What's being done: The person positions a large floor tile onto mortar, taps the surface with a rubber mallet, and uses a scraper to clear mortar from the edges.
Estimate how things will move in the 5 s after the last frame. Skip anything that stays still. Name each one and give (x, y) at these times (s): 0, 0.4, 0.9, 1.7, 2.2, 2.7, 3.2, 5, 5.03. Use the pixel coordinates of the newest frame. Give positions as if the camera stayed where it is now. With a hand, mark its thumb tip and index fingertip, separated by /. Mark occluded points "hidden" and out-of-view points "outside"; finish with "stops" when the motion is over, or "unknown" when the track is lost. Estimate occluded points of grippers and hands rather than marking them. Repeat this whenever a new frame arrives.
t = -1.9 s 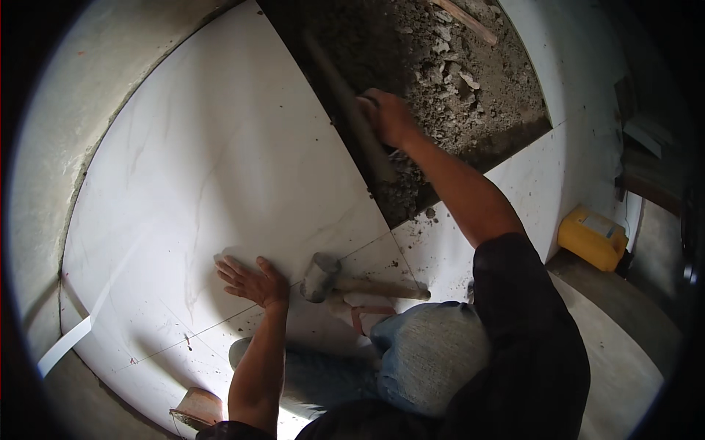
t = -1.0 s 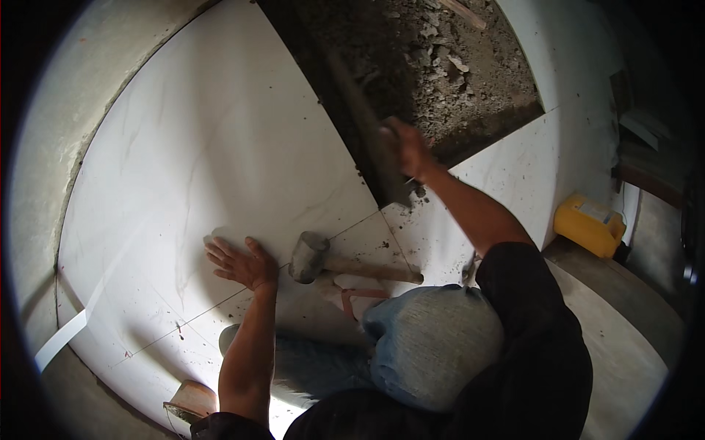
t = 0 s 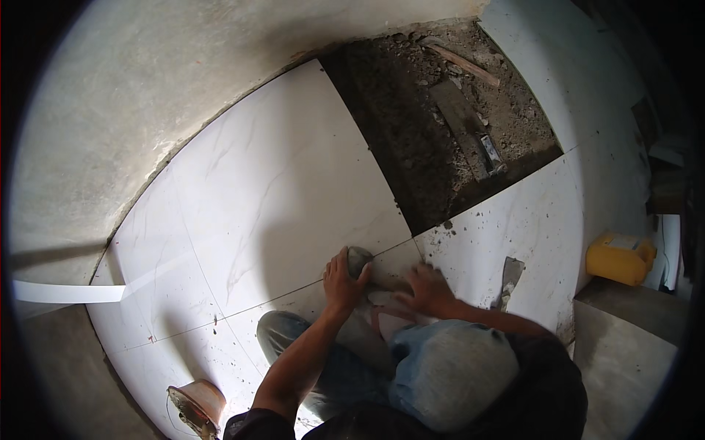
rubber mallet with wooden handle: (377, 275) (453, 220) (438, 160) (339, 82) (335, 98) (322, 126) (338, 135) (353, 138) (332, 153)
left hand: (367, 266)/(344, 248) (374, 224)/(349, 201) (323, 97)/(304, 79) (222, 267)/(203, 272) (223, 219)/(200, 214) (223, 223)/(201, 219) (210, 200)/(188, 199) (197, 176)/(178, 172) (197, 176)/(178, 172)
right hand: (400, 283)/(412, 262) (460, 255)/(463, 259) (447, 209)/(444, 206) (363, 130)/(373, 139) (367, 151)/(379, 162) (354, 178)/(368, 182) (358, 185)/(371, 187) (371, 157)/(375, 151) (366, 158)/(370, 150)

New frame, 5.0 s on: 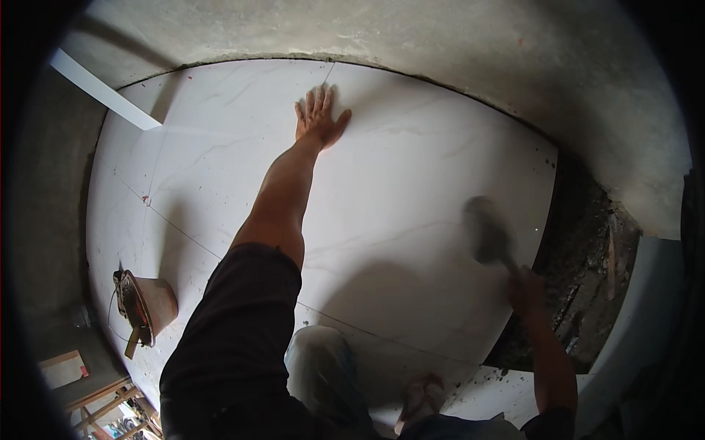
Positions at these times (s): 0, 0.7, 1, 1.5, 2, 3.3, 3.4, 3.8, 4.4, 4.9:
rubber mallet with wooden handle: (496, 244) (491, 247) (514, 233) (527, 206) (531, 221) (499, 212) (520, 222) (512, 197) (464, 165) (460, 154)
left hand: (348, 108)/(330, 82) (347, 108)/(331, 85) (353, 101)/(335, 77) (354, 103)/(334, 79) (352, 105)/(335, 82) (353, 92)/(337, 70) unknown
right hand: (511, 275)/(518, 271) (514, 280)/(521, 282) (524, 280)/(528, 280) (524, 256)/(529, 256) (526, 258)/(529, 256) (520, 255)/(527, 256) (518, 255)/(524, 257) (517, 248)/(523, 251) (470, 223)/(476, 243) (464, 198)/(463, 225)

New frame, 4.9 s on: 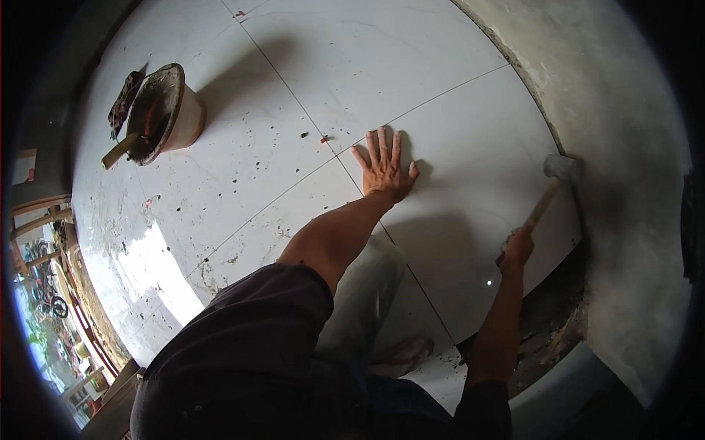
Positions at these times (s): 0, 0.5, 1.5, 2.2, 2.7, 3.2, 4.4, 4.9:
rubber mallet with wooden handle: (549, 192) (531, 211) (547, 275) (536, 278) (500, 271) (470, 262) (477, 266) (486, 260)
left hand: (414, 164)/(394, 131) (365, 195)/(346, 162) (395, 227)/(401, 217) (422, 191)/(423, 157) (401, 243)/(432, 226) (395, 252)/(430, 231) (407, 240)/(439, 212) unknown
right hand: (533, 219)/(516, 234) (511, 234)/(493, 250) (527, 302)/(514, 316) (497, 298)/(488, 296) (468, 296)/(467, 303) (468, 298)/(469, 304) (463, 299)/(465, 302) (470, 288)/(474, 294)

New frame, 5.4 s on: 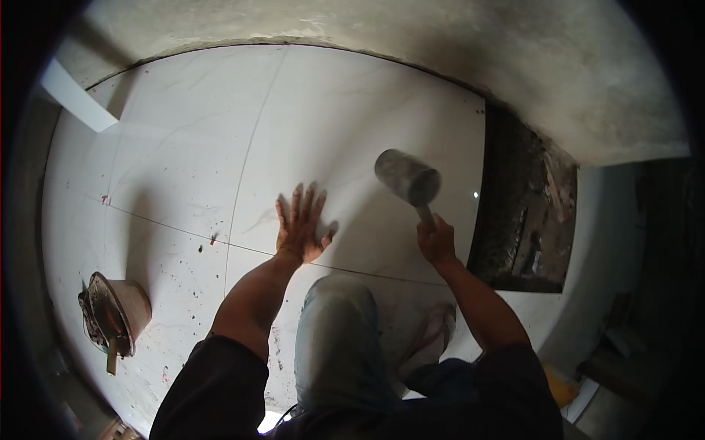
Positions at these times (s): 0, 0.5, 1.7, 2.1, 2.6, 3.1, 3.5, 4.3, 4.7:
rubber mallet with wooden handle: (415, 195) (404, 202) (406, 202) (405, 220) (385, 224) (397, 214) (402, 216) (508, 278) (492, 342)
left hand: (331, 233)/(322, 194) (331, 220)/(319, 186) (332, 186)/(314, 159) (336, 183)/(317, 157) (356, 252)/(325, 216) (358, 255)/(319, 218) (349, 253)/(344, 222) (338, 252)/(317, 217) (333, 255)/(358, 220)
right hand: (420, 227)/(428, 228) (430, 226)/(439, 226) (432, 238)/(441, 236) (435, 240)/(443, 238) (407, 247)/(416, 250) (422, 244)/(431, 247) (426, 235)/(432, 236) (524, 314)/(533, 316) (463, 356)/(457, 364)

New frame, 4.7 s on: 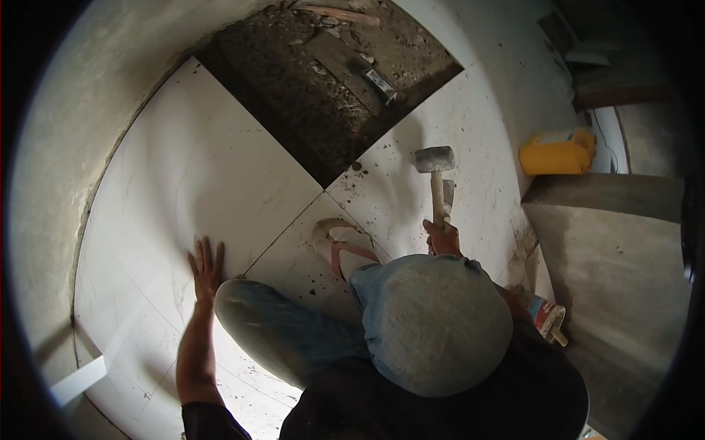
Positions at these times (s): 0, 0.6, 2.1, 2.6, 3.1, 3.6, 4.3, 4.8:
rubber mallet with wooden handle: (436, 181) (459, 129) hidden hidden hidden hidden (348, 224) (348, 224)
small metal scraper: (448, 198) (448, 198) (190, 338) (196, 327) (245, 272) (251, 265) (309, 201) (309, 193)
left hand: (236, 274)/(215, 240) (311, 199)/(293, 168) (293, 276)/(253, 278) (293, 280)/(255, 278) unknown
right hand: (422, 222)/(428, 232) (455, 171)/(463, 179) (203, 324)/(195, 316) (209, 313)/(205, 307) (259, 260)/(257, 254) (271, 251)/(269, 245) (335, 192)/(326, 192) (334, 188)/(330, 185)

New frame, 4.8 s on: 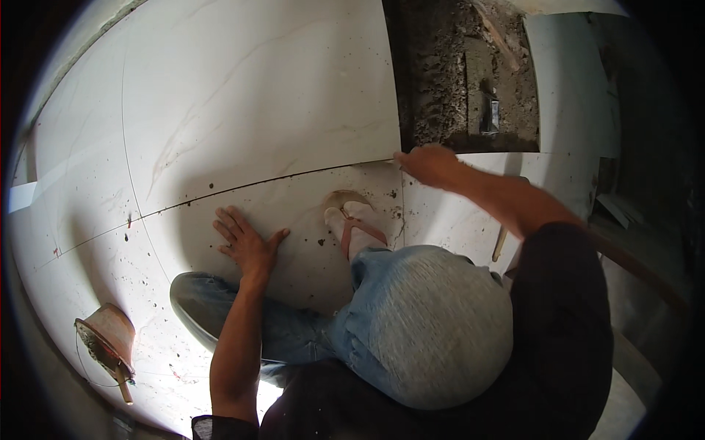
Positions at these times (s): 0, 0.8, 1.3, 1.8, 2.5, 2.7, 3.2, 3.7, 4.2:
small metal scraper: (388, 161) (505, 78) (142, 25) (136, 28) (154, 12) (145, 20) (141, 77) (154, 163) (150, 205)
left hand: (284, 238)/(228, 212) (349, 192)/(340, 163) (184, 219)/(155, 200) (187, 228)/(163, 208) (190, 234)/(169, 214) (192, 234)/(172, 214) (187, 229)/(165, 208) (170, 247)/(160, 233) (228, 316)/(203, 316)
right hand: (409, 173)/(404, 168) (495, 89)/(499, 84) (143, 30)/(147, 35) (134, 43)/(139, 42) (145, 36)/(147, 32) (144, 43)/(142, 44) (143, 99)/(142, 99) (165, 205)/(165, 207) (158, 237)/(157, 238)

